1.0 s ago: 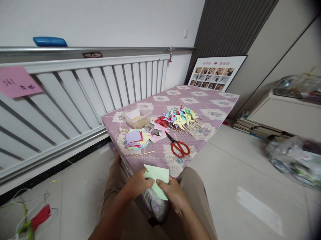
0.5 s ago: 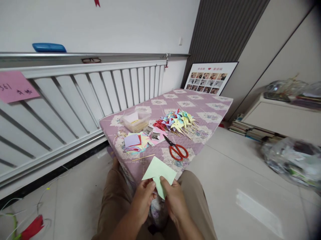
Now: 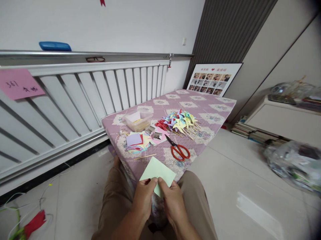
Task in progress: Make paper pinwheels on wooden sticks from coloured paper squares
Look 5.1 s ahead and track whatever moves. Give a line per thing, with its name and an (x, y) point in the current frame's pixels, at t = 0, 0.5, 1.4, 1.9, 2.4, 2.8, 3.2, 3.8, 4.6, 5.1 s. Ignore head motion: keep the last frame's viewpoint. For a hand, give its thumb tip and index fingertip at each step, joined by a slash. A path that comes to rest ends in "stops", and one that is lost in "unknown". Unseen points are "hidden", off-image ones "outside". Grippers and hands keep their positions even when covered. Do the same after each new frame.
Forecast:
light green paper square / pinwheel: (157, 174) (150, 173) (152, 176) (155, 176) (157, 177) (158, 178) (158, 179) (160, 187) (160, 193) (160, 190)
left hand: (159, 177)/(161, 178) (154, 173)/(154, 171) (155, 176)/(157, 173) (157, 179)/(157, 181) (159, 180)/(159, 182) (159, 182)/(160, 184) unknown
right hand: (159, 176)/(157, 174) (164, 178)/(163, 176) (162, 192)/(156, 186) (162, 186)/(161, 192) (164, 184)/(165, 193) (165, 184)/(166, 193) (164, 185)/(166, 195) (170, 182)/(168, 175) (157, 193)/(155, 190) (156, 191)/(155, 189)

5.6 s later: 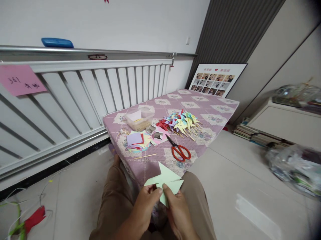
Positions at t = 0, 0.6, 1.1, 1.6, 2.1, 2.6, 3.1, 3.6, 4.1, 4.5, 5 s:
light green paper square / pinwheel: (165, 181) (161, 181) (150, 175) (154, 179) (155, 180) (156, 179) (157, 180) (158, 180) (156, 180) (154, 184) (154, 192)
left hand: (163, 188)/(163, 184) (161, 182)/(162, 181) (150, 173)/(150, 172) (153, 177)/(153, 176) (154, 178)/(153, 178) (157, 180)/(156, 181) (158, 181)/(158, 184) (158, 182)/(159, 186) (155, 182)/(155, 187) (150, 181)/(151, 186) (148, 191)/(151, 195)
right hand: (163, 182)/(161, 179) (160, 183)/(156, 180) (165, 189)/(166, 182) (161, 196)/(156, 185) (161, 196)/(158, 192) (160, 188)/(160, 195) (161, 186)/(161, 195) (161, 185)/(161, 194) (161, 189)/(160, 195) (175, 185)/(175, 183) (168, 200)/(161, 201)

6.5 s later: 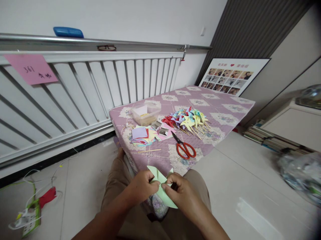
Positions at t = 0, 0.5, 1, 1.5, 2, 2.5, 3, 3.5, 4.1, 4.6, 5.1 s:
light green paper square / pinwheel: (161, 186) (160, 182) (159, 182) (158, 180) (155, 175) (154, 153) (157, 146) stops
left hand: (157, 184)/(157, 187) (156, 182)/(157, 184) (157, 182)/(158, 184) (156, 181)/(158, 181) (152, 174)/(154, 173) (152, 153)/(153, 154) (155, 148)/(156, 149) stops
right hand: (165, 183)/(169, 188) (162, 181)/(168, 158) (162, 180)/(165, 158) (161, 179)/(163, 157) (160, 167)/(163, 155) (165, 153)/(163, 155) (166, 133)/(164, 134) (161, 133)/(162, 132) (159, 132)/(160, 132) stops

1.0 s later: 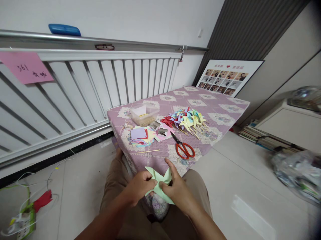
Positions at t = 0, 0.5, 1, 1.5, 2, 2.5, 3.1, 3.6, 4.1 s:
light green paper square / pinwheel: (160, 183) (158, 181) (155, 176) (154, 153) (156, 147) stops
left hand: (157, 183)/(159, 185) (157, 182)/(159, 182) (152, 175)/(154, 174) (152, 154)/(152, 155) (154, 148)/(156, 149) stops
right hand: (163, 182)/(165, 158) (161, 180)/(163, 158) (160, 168)/(162, 155) (164, 154)/(163, 155) (166, 134)/(164, 135) (160, 133)/(161, 132) (158, 133)/(159, 132) stops

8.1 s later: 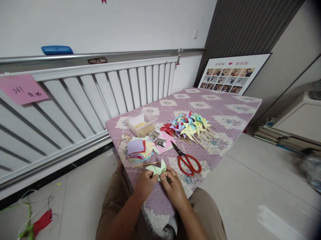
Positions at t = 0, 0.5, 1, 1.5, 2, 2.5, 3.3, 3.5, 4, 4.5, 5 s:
right hand: (162, 176)/(160, 179) (161, 176)/(160, 179) (160, 175)/(161, 178) (157, 175)/(158, 176) (157, 173)/(162, 167) (156, 175)/(155, 173) stops

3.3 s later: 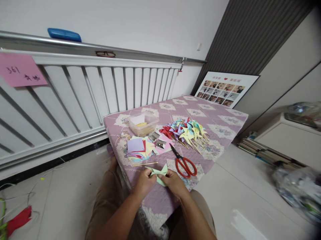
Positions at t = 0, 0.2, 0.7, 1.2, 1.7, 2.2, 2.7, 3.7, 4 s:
light green paper square / pinwheel: (159, 174) (159, 174) (159, 174) (159, 175) (160, 175) (158, 177) (118, 187) (120, 189) (126, 199)
thin wooden stick: (145, 164) (145, 164) (145, 164) (145, 164) (145, 164) (145, 164) (144, 164) (142, 186) (145, 196)
left hand: (156, 175)/(156, 176) (156, 175)/(157, 176) (156, 176)/(156, 177) (156, 176)/(155, 177) (158, 177)/(158, 177) (157, 177)/(156, 178) (118, 186)/(118, 185) (119, 188)/(120, 187) (123, 196)/(123, 197)
right hand: (158, 175)/(158, 176) (158, 175)/(158, 176) (158, 175)/(157, 176) (158, 175)/(157, 175) (158, 176)/(157, 175) (161, 175)/(159, 178) (151, 168)/(148, 169) (139, 188)/(138, 193) (143, 198)/(143, 207)

